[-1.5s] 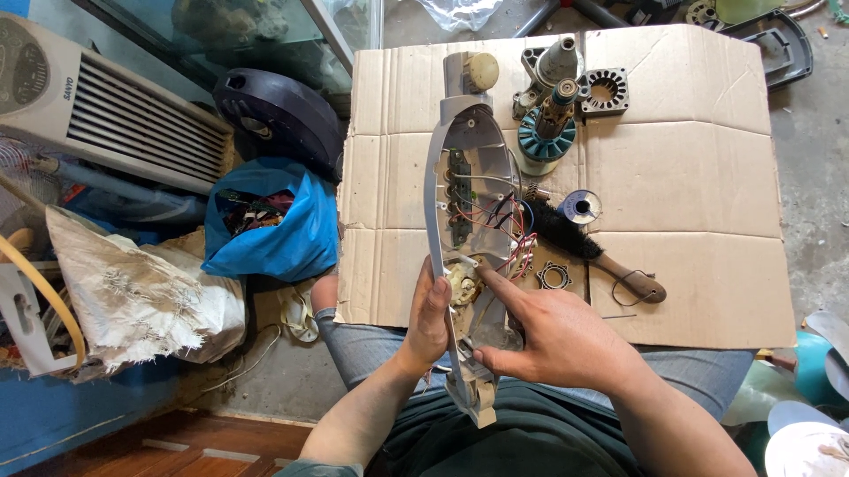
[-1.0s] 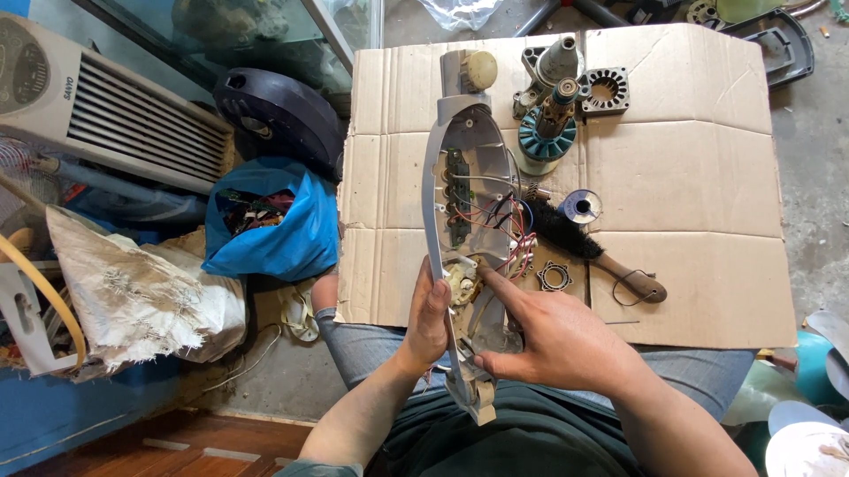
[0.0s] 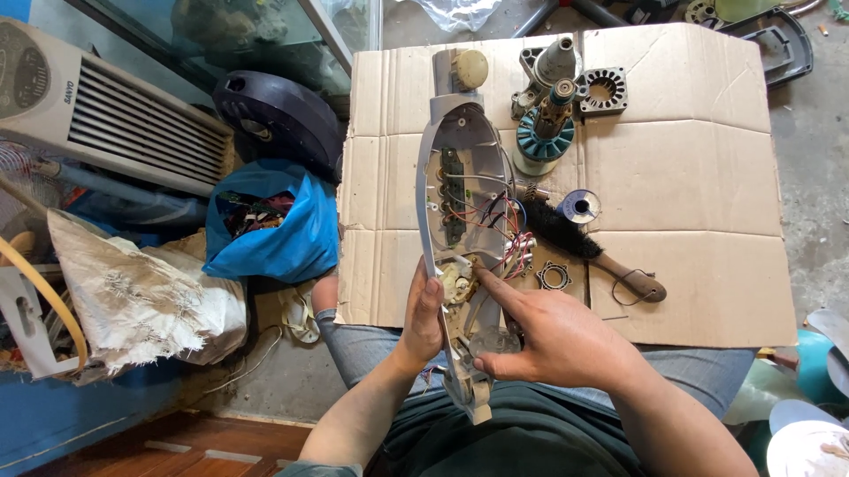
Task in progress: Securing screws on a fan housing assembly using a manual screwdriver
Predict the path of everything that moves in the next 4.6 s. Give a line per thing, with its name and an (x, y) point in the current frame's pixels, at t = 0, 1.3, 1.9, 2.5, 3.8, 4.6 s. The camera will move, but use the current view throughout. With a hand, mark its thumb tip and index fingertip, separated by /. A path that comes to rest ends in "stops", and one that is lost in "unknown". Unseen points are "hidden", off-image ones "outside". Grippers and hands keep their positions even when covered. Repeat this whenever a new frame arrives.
grey fan housing with wiring: (464, 231) (466, 232) (466, 231) (466, 231) (440, 224) (434, 225)
round greyish plastic cover: hidden hidden hidden hidden (519, 330) (496, 317)
left hand: (441, 273)/(430, 227) (438, 279)/(456, 240) (438, 279)/(457, 239) (438, 280)/(457, 241) (409, 268)/(449, 245) (402, 275)/(437, 240)
right hand: (480, 365)/(480, 269) (477, 359)/(482, 268) (477, 361)/(478, 270) (477, 362)/(483, 267) (527, 359)/(510, 304) (494, 334)/(500, 309)

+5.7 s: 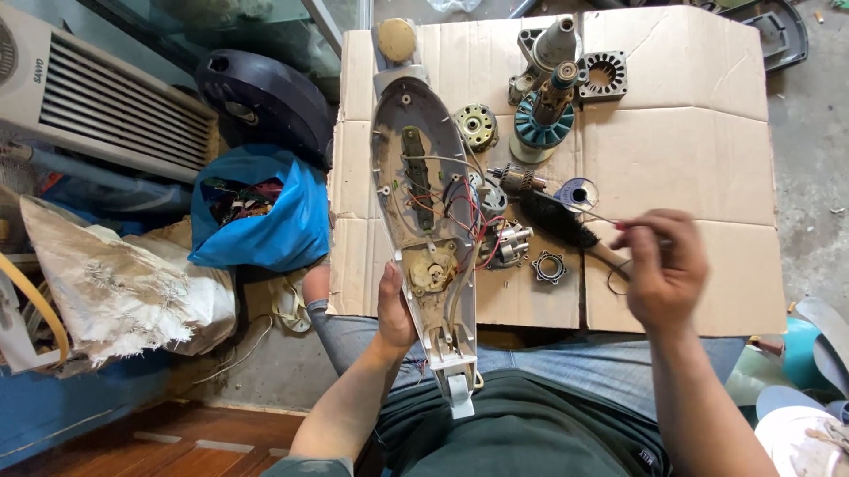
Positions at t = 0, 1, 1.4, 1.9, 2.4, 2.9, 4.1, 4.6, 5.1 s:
grey fan housing with wiring: (427, 217) (462, 213) (458, 214) (453, 222) (450, 226) (453, 230) (454, 223) (447, 423) (403, 213)
left hand: (392, 267)/(428, 250) (440, 279)/(455, 255) (445, 274)/(450, 260) (444, 275)/(449, 261) (432, 267)/(451, 250) (417, 263)/(452, 240) (443, 278)/(462, 245) (269, 353)/(253, 336) (395, 238)/(397, 234)
right hand: (635, 232)/(632, 227) (463, 340)/(505, 232) (457, 351)/(499, 235) (459, 344)/(505, 228) (459, 347)/(500, 230) (457, 350)/(492, 234) (490, 289)/(492, 271) (373, 262)/(384, 247) (506, 218)/(490, 202)

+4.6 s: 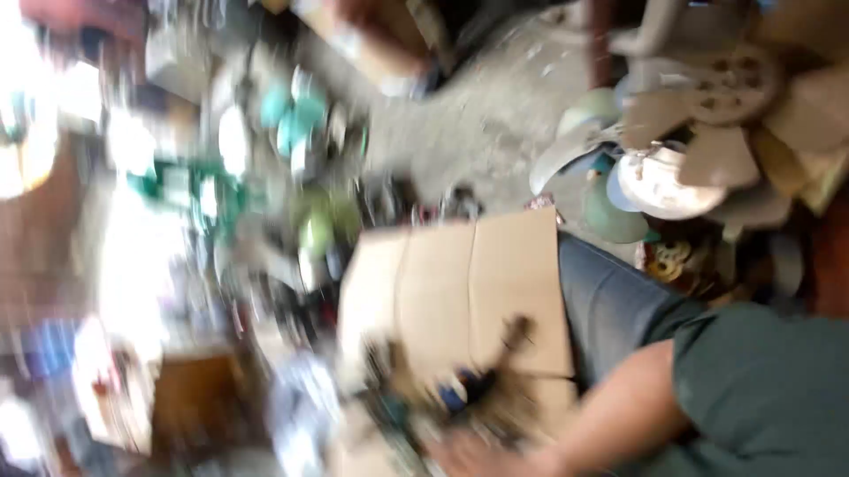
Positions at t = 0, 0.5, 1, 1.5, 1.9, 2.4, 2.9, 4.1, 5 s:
grey fan housing with wiring: (444, 444) (378, 239) (421, 235) (428, 229) (432, 232) (432, 239) (447, 229) (446, 231) (436, 227)
left hand: (255, 396)/(237, 381) (371, 264)/(374, 260) (416, 254)/(409, 241) (427, 254)/(421, 248) (429, 253)/(432, 249) (424, 254)/(419, 236) (388, 266)/(435, 254) (410, 262)/(452, 253) (307, 316)/(292, 370)
right hand: (351, 291)/(361, 275) (471, 235)/(456, 221) (475, 281)/(478, 237) (480, 299)/(490, 229) (478, 307)/(488, 241) (463, 308)/(475, 255) (479, 304)/(490, 252) (485, 304)/(494, 249) (476, 300)/(483, 253)

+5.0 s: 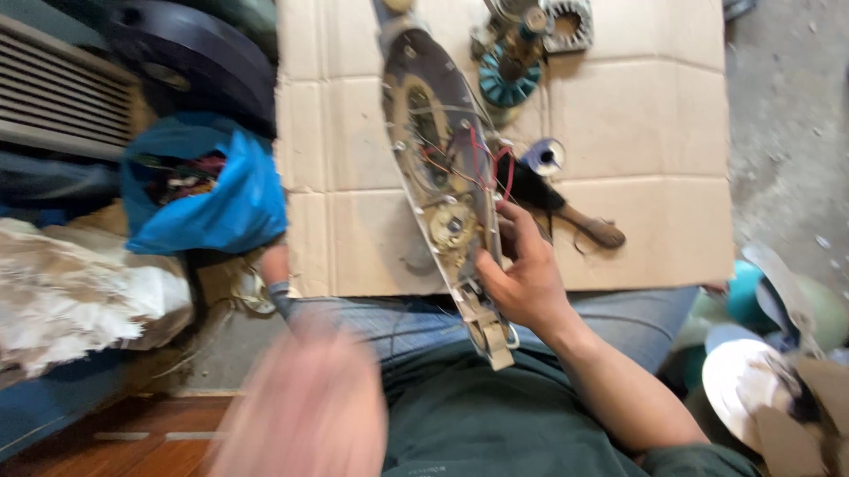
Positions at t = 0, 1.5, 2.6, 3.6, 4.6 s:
grey fan housing with wiring: (442, 172) (459, 175) (447, 184) (437, 185) (447, 191)
left hand: (295, 264)/(281, 323) (315, 275)/(347, 291) (444, 242)/(433, 194) (432, 239)/(418, 196) (446, 246)/(438, 197)
right hand: (480, 255)/(491, 205) (494, 258)/(511, 206) (463, 264)/(494, 207) (479, 270)/(506, 192) (462, 237)/(458, 228)

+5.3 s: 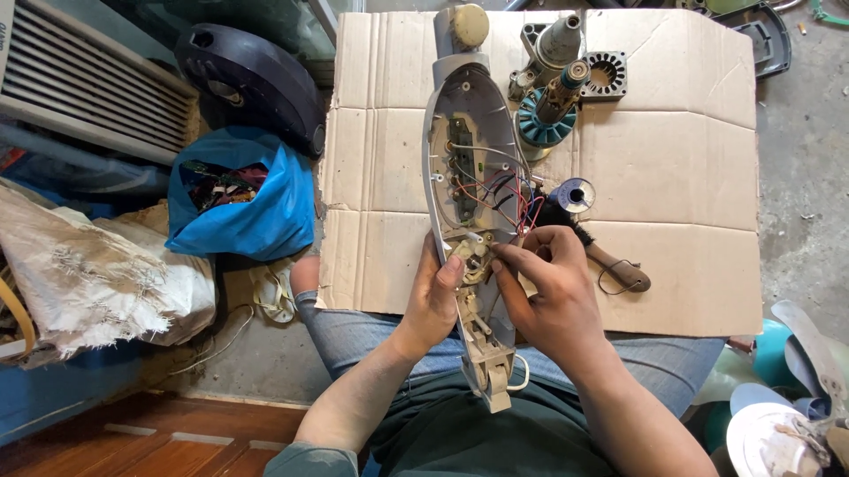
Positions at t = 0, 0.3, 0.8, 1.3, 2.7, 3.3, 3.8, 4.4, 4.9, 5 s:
grey fan housing with wiring: (475, 212) (469, 206) (463, 208) (462, 207) (498, 205) (489, 211) (478, 214) (488, 211) (498, 211) (495, 211)
small white plastic cap: hidden hidden hidden hidden (538, 253) (531, 260) (511, 266) (497, 267) stops
left hand: (466, 261)/(463, 217) (458, 254)/(452, 208) (469, 258)/(449, 211) (463, 259)/(451, 213) (462, 249)/(471, 241) (473, 258)/(480, 243) (429, 237)/(478, 222) (450, 251)/(473, 224) (437, 256)/(452, 231) (444, 253)/(446, 223)
right hand: (495, 260)/(492, 247) (497, 261)/(491, 245) (476, 295)/(481, 287) (480, 296)/(483, 291) (537, 261)/(543, 263) (525, 269)/(534, 268) (503, 274)/(520, 259) (498, 273)/(506, 251) (492, 272)/(502, 255) (501, 270)/(503, 254)

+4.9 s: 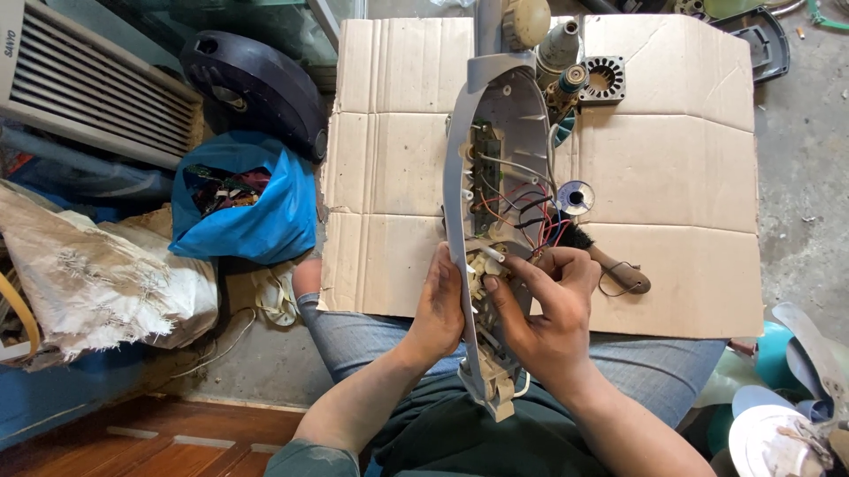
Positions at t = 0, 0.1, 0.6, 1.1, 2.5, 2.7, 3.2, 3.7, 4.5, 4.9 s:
small white plastic cap: (492, 266) (493, 265) (501, 278) (505, 278) (492, 266) (494, 266) (498, 274) hidden hidden hidden
left hand: (436, 257)/(451, 232) (443, 254)/(444, 224) (458, 272)/(464, 243) (445, 262)/(478, 245) (449, 263)/(477, 260) (449, 263)/(478, 260) (437, 257)/(481, 239) (432, 245)/(475, 257) (452, 264)/(475, 260) (446, 256)/(471, 258)
right hand: (490, 272)/(500, 255) (499, 271)/(501, 254) (514, 275)/(506, 261) (492, 283)/(502, 260) (494, 290)/(494, 271) (495, 289)/(495, 269) (498, 293)/(503, 272) (523, 270)/(520, 247) (505, 274)/(516, 264) (498, 275)/(513, 265)

